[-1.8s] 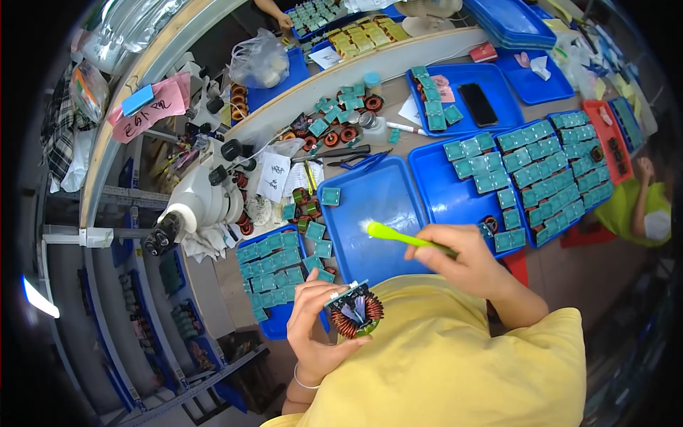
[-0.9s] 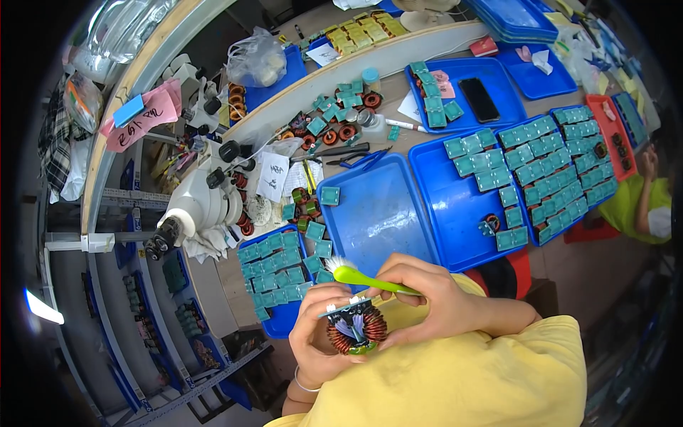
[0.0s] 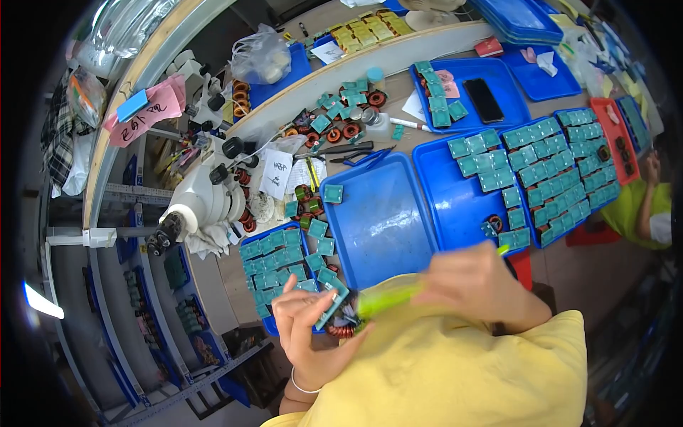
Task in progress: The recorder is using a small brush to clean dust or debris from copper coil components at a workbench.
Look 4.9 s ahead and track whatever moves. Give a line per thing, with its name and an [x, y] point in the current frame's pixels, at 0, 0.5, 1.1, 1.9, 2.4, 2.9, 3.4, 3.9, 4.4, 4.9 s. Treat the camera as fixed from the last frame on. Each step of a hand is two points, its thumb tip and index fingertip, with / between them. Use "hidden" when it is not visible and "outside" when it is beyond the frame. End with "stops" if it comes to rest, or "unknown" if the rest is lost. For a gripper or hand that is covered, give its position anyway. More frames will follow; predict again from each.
green brush with white bristles: [411, 290] [400, 241] [374, 287] [365, 307] [406, 324] [433, 248] [418, 260] [416, 247] [381, 281] [380, 290]
copper coil on teal board: [339, 313] [352, 317] [363, 325] [369, 332] [362, 318] [355, 314] [366, 315] [357, 311] [366, 326] [370, 328]
left hand: [368, 322]/[333, 294] [379, 331]/[337, 293] [391, 353]/[347, 299] [388, 352]/[351, 304] [386, 337]/[353, 305] [381, 340]/[334, 298] [386, 337]/[347, 291] [374, 330]/[335, 288] [383, 353]/[344, 298] [380, 361]/[343, 298]
right hand: [418, 295]/[425, 282] [405, 259]/[409, 243] [387, 349]/[374, 291] [387, 358]/[371, 298] [418, 329]/[427, 302] [432, 260]/[443, 249] [420, 275]/[430, 264] [420, 260]/[424, 258] [389, 348]/[376, 293] [391, 356]/[382, 296]

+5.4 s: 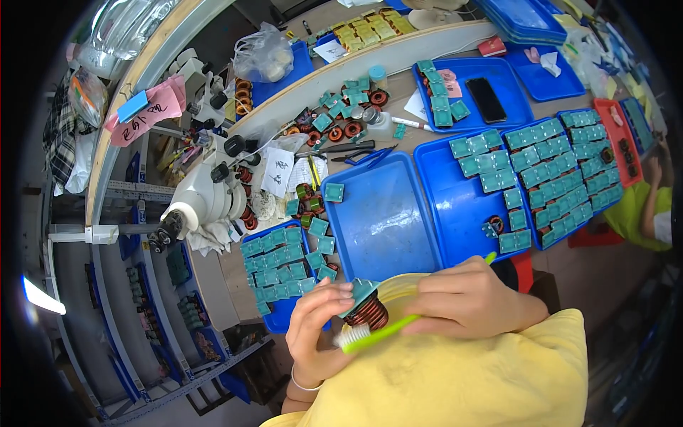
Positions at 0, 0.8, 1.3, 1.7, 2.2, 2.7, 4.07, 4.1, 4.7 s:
green brush with white bristles: [403, 322] [402, 295] [393, 247] [386, 248] [493, 217] [495, 225] [396, 273] [404, 265] [407, 241]
copper coil on teal board: [364, 307] [347, 281] [360, 287] [339, 307] [279, 316] [270, 311] stops
copper coil on teal board: [492, 226] [492, 226] [492, 226] [492, 226] [490, 227] [489, 228] [344, 278] [343, 279] [342, 296]
left hand: [375, 329]/[343, 301] [363, 295]/[329, 254] [381, 313]/[349, 267] [354, 324]/[338, 292] [285, 321]/[271, 312] [276, 319]/[261, 304] [363, 295]/[336, 269] [362, 294]/[334, 269] [322, 321]/[335, 274]
right hand: [409, 330]/[413, 312] [409, 299]/[403, 304] [375, 296]/[368, 270] [383, 284]/[371, 262] [479, 227]/[475, 219] [487, 238]/[495, 217] [400, 279]/[415, 272] [399, 277]/[415, 269] [402, 255]/[414, 248]

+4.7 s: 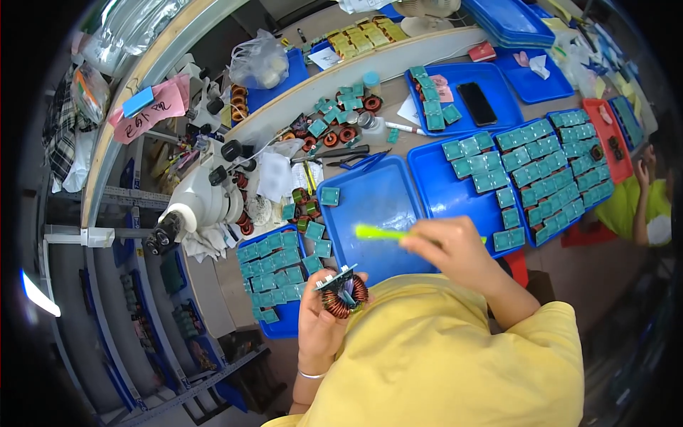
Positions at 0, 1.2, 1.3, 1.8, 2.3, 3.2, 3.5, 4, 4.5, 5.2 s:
green brush with white bristles: [406, 236] [371, 254] [383, 254] [383, 274] [376, 282] [405, 258] [405, 228] [366, 265] [409, 268] [399, 255]
copper coil on teal board: [343, 292] [352, 290] [358, 294] [363, 312] [366, 315] [338, 295] [329, 310] [354, 306] [352, 298] [354, 307]
left hand: [325, 315]/[335, 270] [323, 304]/[342, 255] [331, 310]/[345, 258] [376, 350]/[340, 284] [380, 357]/[337, 283] [372, 310]/[322, 293] [365, 331]/[304, 288] [376, 334]/[333, 286] [370, 316]/[331, 279] [375, 329]/[328, 284]
right hand: [402, 249]/[412, 243] [371, 314]/[362, 256] [377, 320]/[367, 263] [380, 338]/[369, 273] [380, 348]/[371, 278] [407, 268]/[418, 256] [410, 242]/[417, 249] [375, 337]/[362, 276] [415, 285]/[425, 279] [401, 275]/[412, 258]

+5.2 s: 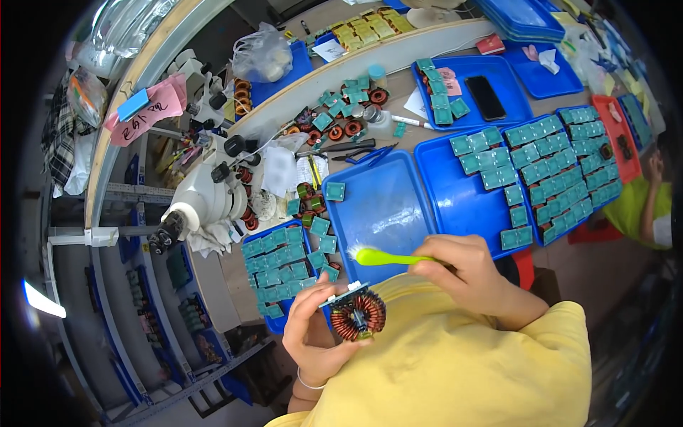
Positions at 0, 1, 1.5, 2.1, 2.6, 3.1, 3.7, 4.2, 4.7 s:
green brush with white bristles: [403, 259] [393, 282] [424, 243] [399, 313] [493, 213] [506, 224] [455, 241] [425, 260] [410, 282]
copper coil on teal board: [356, 313] [367, 327] [349, 299] [320, 285] [285, 318] [282, 307] [285, 312] stops
copper coil on teal board: [509, 239] [509, 239] [509, 239] [509, 239] [508, 239] [508, 239] [451, 265] [372, 305] [349, 302]
left hand: [378, 334]/[331, 288] [375, 354]/[335, 294] [367, 315]/[327, 290] [310, 307]/[306, 263] [278, 320]/[276, 312] [291, 303]/[274, 306] [378, 294]/[358, 260] [391, 317]/[371, 285] [373, 308]/[346, 284]
right hand: [406, 280]/[417, 262] [390, 349]/[385, 292] [426, 256]/[433, 247] [407, 313]/[407, 315] [497, 216]/[495, 239] [502, 244]/[508, 224] [461, 276]/[444, 219] [427, 284]/[426, 270] [409, 284]/[420, 277]

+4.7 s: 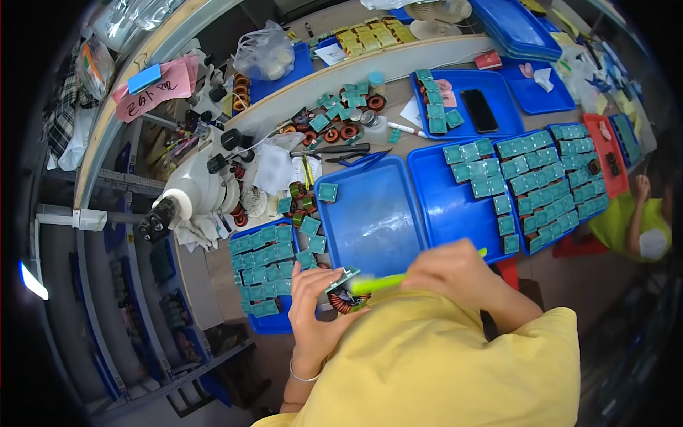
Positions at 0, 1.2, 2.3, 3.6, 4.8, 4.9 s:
green brush with white bristles: [403, 279] [374, 267] [371, 306] [374, 261] [384, 276] [397, 275]
copper coil on teal board: [346, 292] [361, 316] [373, 330] [369, 312] [384, 300] [382, 304]
left hand: [366, 304]/[340, 278] [381, 332]/[334, 289] [388, 360]/[353, 301] [400, 348]/[344, 288] [392, 331]/[363, 281] [392, 334]/[362, 283]
right hand: [403, 280]/[413, 274] [372, 331]/[360, 281] [390, 359]/[378, 306] [387, 325]/[357, 283] [393, 325]/[380, 283] [406, 303]/[394, 275]

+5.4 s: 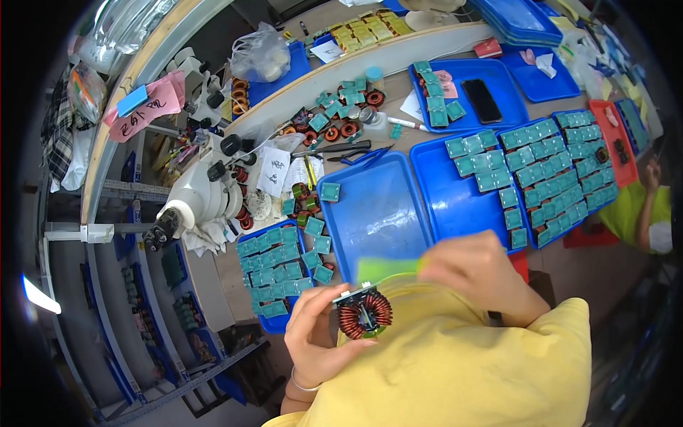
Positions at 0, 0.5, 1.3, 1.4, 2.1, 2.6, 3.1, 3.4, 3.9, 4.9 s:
green brush with white bristles: [411, 266] [405, 341] [392, 303] [413, 260] [379, 268] [389, 279] [389, 287] [368, 302] [412, 269] [334, 352]
copper coil on teal board: [363, 312] [349, 303] [351, 300] [347, 301] [356, 315] [367, 325] [373, 325] [371, 327] [331, 309] [304, 372]
left hand: [382, 338]/[342, 286] [369, 320]/[335, 292] [363, 317]/[347, 284] [360, 314]/[344, 282] [373, 335]/[348, 291] [377, 351]/[342, 302] [378, 358]/[342, 294] [381, 356]/[351, 295] [352, 331]/[308, 292] [307, 393]/[287, 351]
right hand: [419, 285]/[428, 273] [419, 339]/[419, 333] [402, 308]/[416, 293] [416, 274]/[433, 261] [389, 319]/[376, 279] [389, 345]/[377, 293] [389, 356]/[387, 290] [380, 358]/[382, 292] [417, 275]/[426, 276] [335, 355]/[351, 351]

